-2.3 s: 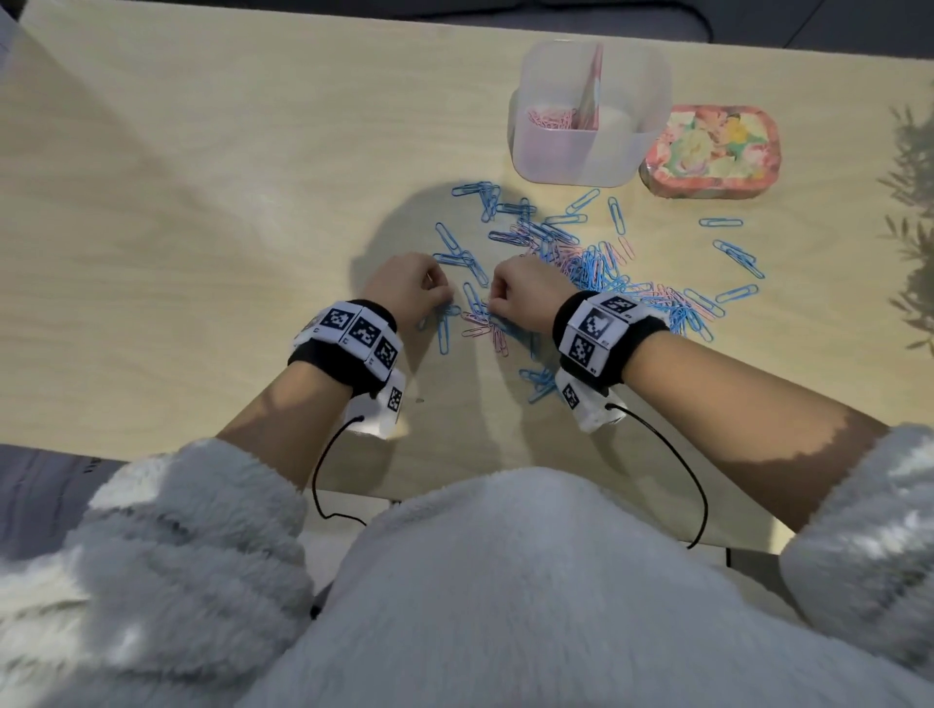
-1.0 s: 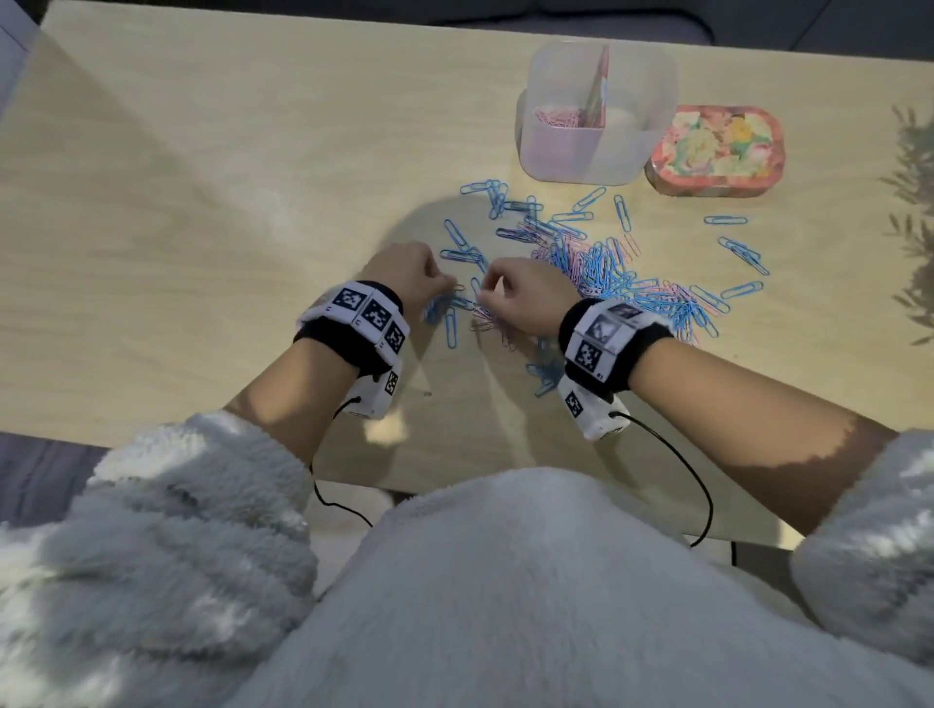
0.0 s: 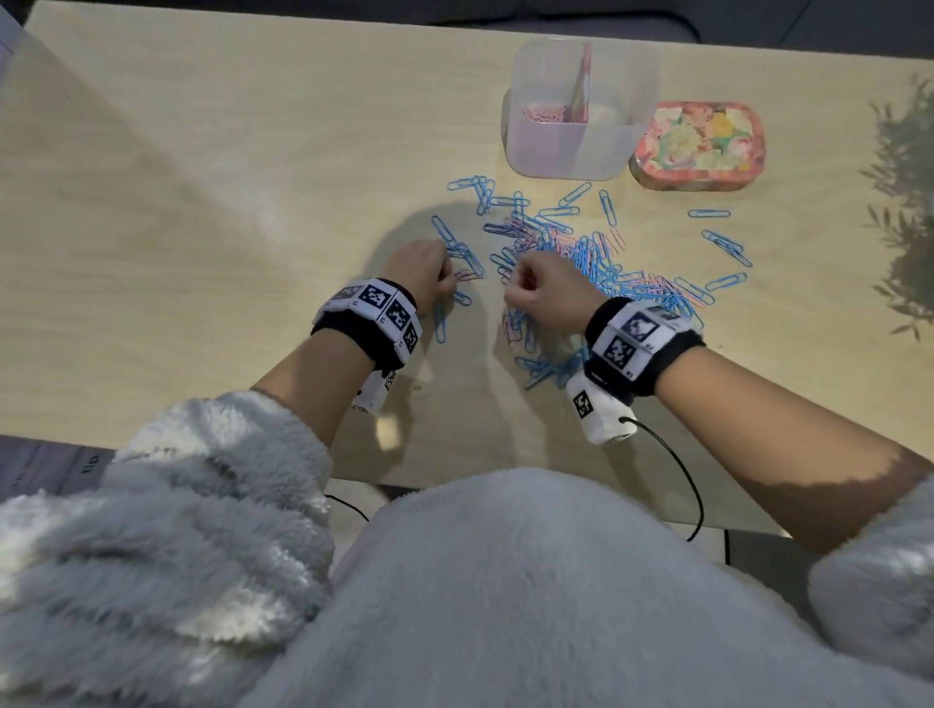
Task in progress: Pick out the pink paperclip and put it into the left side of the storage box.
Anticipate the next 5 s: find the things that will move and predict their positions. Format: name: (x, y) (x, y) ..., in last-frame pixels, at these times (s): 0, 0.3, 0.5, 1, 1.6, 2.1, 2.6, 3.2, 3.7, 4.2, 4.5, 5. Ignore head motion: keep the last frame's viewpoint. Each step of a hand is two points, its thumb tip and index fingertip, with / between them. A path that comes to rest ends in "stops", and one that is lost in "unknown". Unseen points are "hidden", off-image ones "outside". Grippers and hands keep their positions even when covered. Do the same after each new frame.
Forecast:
pink paperclip: (466, 276) (469, 276) (460, 275) (439, 272) (437, 275) (436, 287) (461, 234) hidden hidden hidden hidden hidden
left hand: (439, 277)/(444, 280) (445, 266)/(443, 267) (463, 270)/(449, 260) (430, 252)/(425, 258) (429, 253)/(425, 267) (426, 288)/(424, 295) (461, 223)/(448, 228) (551, 51)/(545, 57) (546, 135)/(555, 137) (518, 283)/(512, 276) (499, 267)/(497, 265) (521, 313)/(507, 306)
right hand: (512, 291)/(514, 291) (520, 284)/(514, 300) (502, 302)/(511, 318) (509, 319)/(523, 324) (498, 259)/(494, 275) (446, 272)/(451, 279) (547, 83)/(547, 92) (613, 128)/(596, 123) (558, 311)/(543, 315) (559, 277)/(556, 272) (572, 281)/(568, 282) (619, 259)/(610, 265)

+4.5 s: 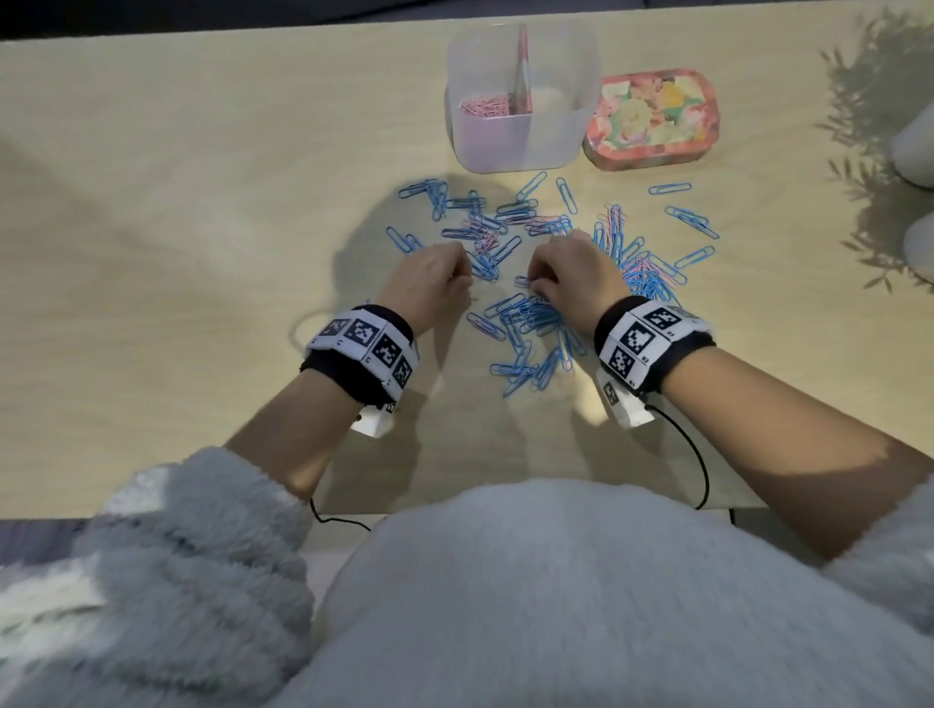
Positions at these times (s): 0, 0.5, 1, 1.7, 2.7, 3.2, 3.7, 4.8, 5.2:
bunch of pink paperclips: hidden hidden hidden (613, 277) hidden hidden (541, 221) (557, 225) (590, 242)
pink paperclip: (483, 328) (483, 328) (483, 328) (478, 301) hidden hidden hidden hidden hidden
left hand: (463, 274)/(460, 272) (492, 319)/(477, 313) (452, 290)/(452, 286) (481, 276)/(476, 285) (494, 248)/(477, 251) (459, 220)/(450, 212) (452, 267)/(450, 259) (493, 258)/(481, 254) (510, 230)/(499, 236)
right hand: (539, 278)/(536, 279) (583, 250)/(575, 258) (534, 267)/(538, 265) (608, 257)/(597, 250) (514, 244)/(514, 245) (534, 261)/(533, 262) (557, 219)/(536, 221) (555, 221)/(560, 233) (585, 232)/(584, 226)

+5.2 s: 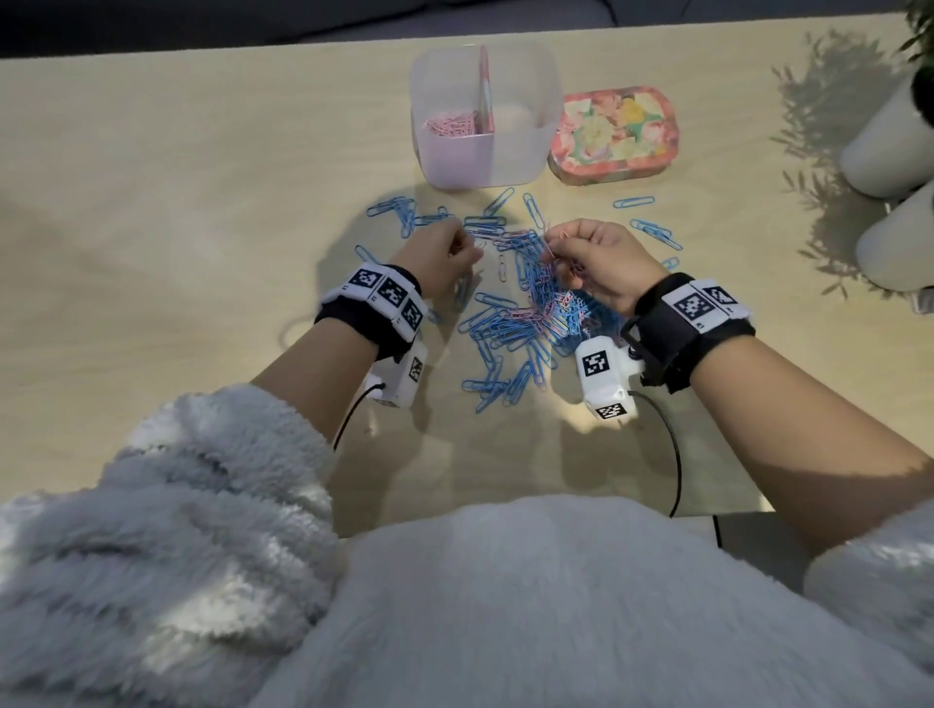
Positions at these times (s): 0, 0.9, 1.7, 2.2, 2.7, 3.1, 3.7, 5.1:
bunch of pink paperclips: (556, 257) (487, 109) hidden hidden hidden hidden hidden hidden
left hand: (478, 246)/(467, 252) (483, 261)/(480, 263) (439, 132)/(433, 130) (460, 106)/(468, 98) (462, 273)/(447, 266) (471, 271)/(469, 257) (471, 267)/(451, 271) (476, 246)/(471, 244)
right hand: (552, 247)/(550, 242) (493, 76)/(486, 70) (549, 272)/(535, 272) (555, 245)/(531, 246) (511, 295)/(512, 294) (517, 240)/(512, 239) (538, 265)/(528, 259) (543, 243)/(553, 247)

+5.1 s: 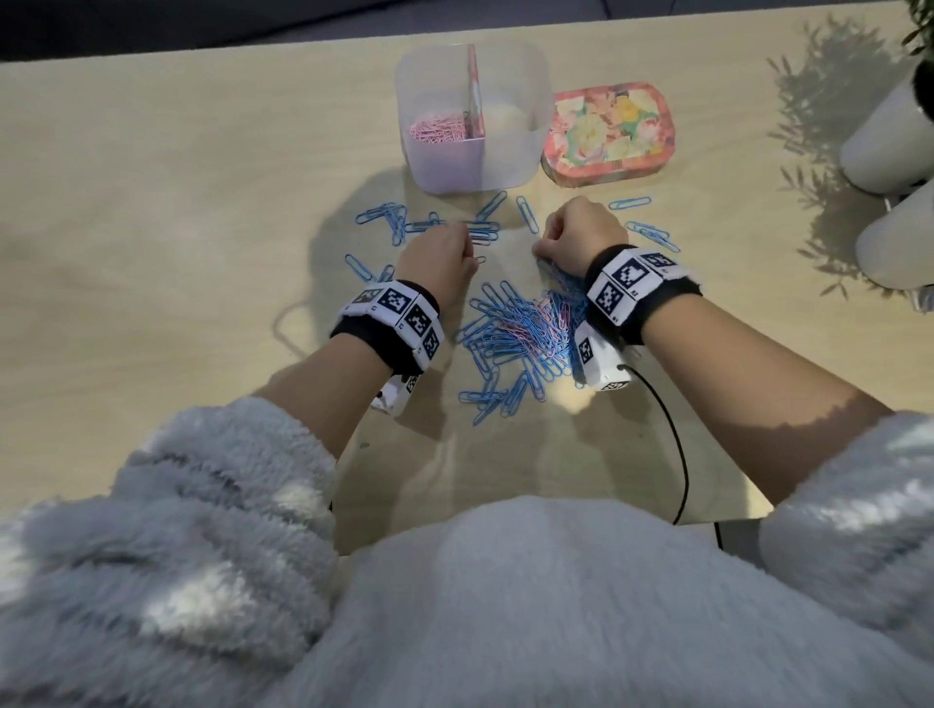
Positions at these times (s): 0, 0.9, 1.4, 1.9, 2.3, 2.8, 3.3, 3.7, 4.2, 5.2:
left hand: (469, 253)/(464, 251) (407, 216)/(408, 243) (433, 241)/(432, 244) (499, 253)/(491, 248) (483, 251)/(477, 260) (480, 184)/(493, 188) (438, 76)/(462, 82) (431, 213)/(456, 212) (475, 307)/(485, 304) (558, 235)/(550, 222)
right hand: (538, 247)/(548, 251) (498, 216)/(484, 213) (487, 246)/(492, 250) (579, 244)/(576, 257) (591, 247)/(596, 259) (563, 239)/(572, 237) (564, 219)/(569, 234) (487, 84)/(480, 85) (564, 76)/(544, 95) (612, 241)/(588, 242)

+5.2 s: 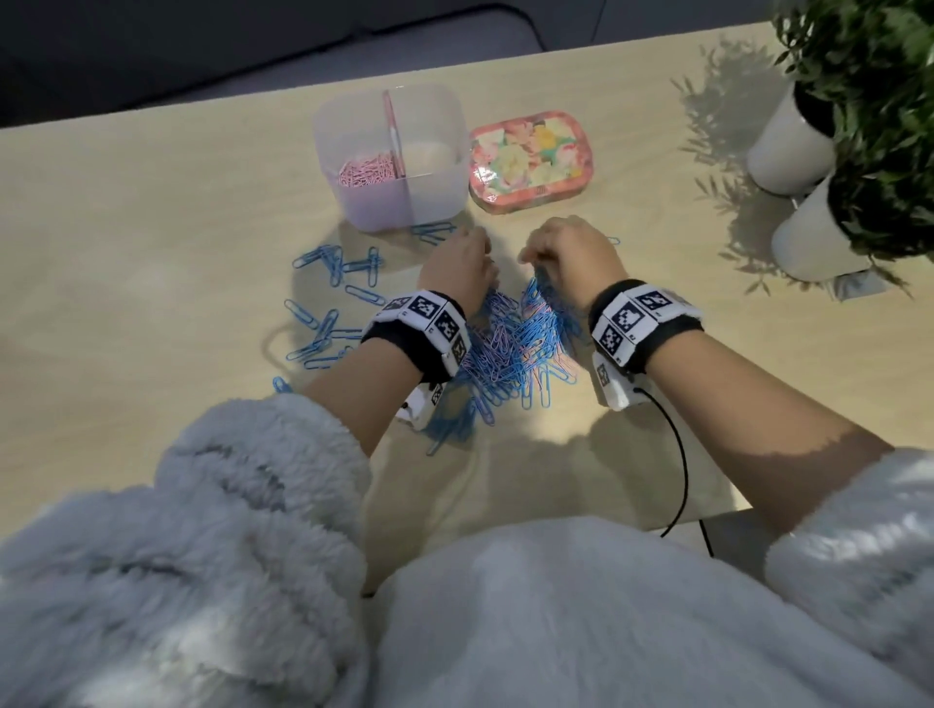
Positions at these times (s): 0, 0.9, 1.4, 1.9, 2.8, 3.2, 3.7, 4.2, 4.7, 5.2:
left hand: (492, 261)/(484, 249) (511, 299)/(500, 314) (491, 340)/(477, 340) (505, 271)/(517, 280) (506, 267)/(526, 270) (531, 297)/(526, 298) (559, 290)/(551, 282) (529, 281)/(522, 283) (540, 293)/(526, 299) (530, 293)/(518, 294)
right hand: (544, 262)/(523, 264) (559, 289)/(549, 285) (595, 275)/(594, 268) (611, 308)/(606, 305) (592, 297)/(584, 290) (593, 298)/(597, 303) (627, 294)/(627, 312) (605, 295)/(610, 308) (554, 309)/(551, 309) (599, 281)/(602, 292)

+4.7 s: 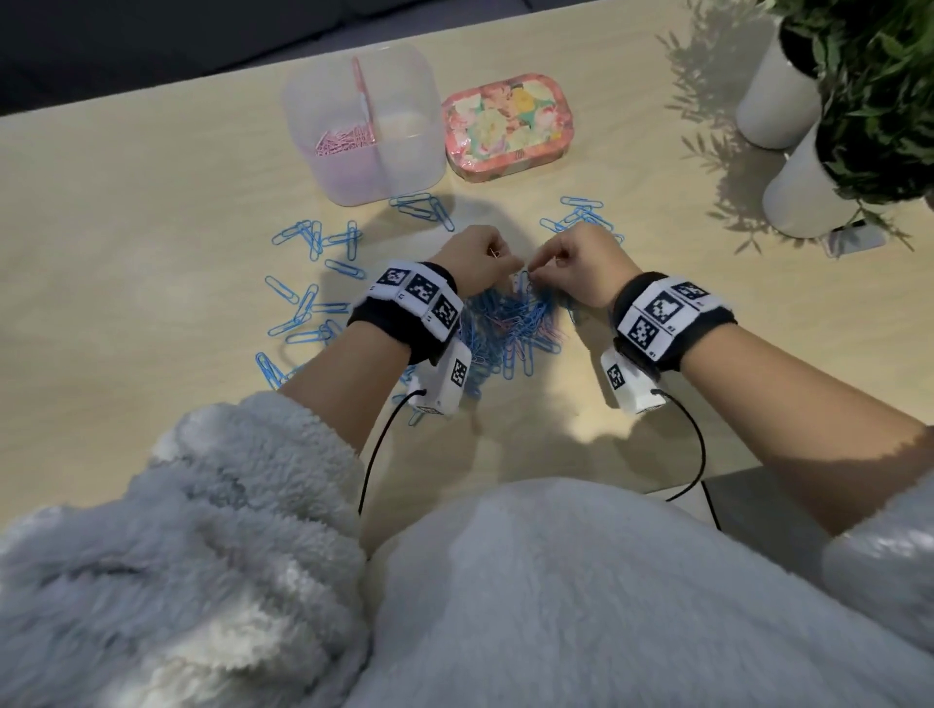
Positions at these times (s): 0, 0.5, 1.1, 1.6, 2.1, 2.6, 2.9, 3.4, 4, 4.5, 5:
left hand: (520, 259)/(504, 265) (510, 260)/(499, 263) (482, 240)/(479, 254) (358, 98)/(358, 131) (336, 118)/(348, 128) (264, 120)/(278, 129) (306, 208)/(309, 222) (447, 315)/(443, 285) (451, 265)/(453, 256) (428, 262)/(428, 259) (434, 266)/(433, 262)
right hand: (535, 275)/(532, 275) (579, 244)/(581, 254) (533, 278)/(545, 286) (531, 286)/(533, 291) (508, 246)/(519, 254) (312, 90)/(317, 86) (342, 92)/(314, 96) (482, 266)/(473, 256) (504, 238)/(500, 245) (521, 266)/(532, 279) (473, 271)/(485, 270)

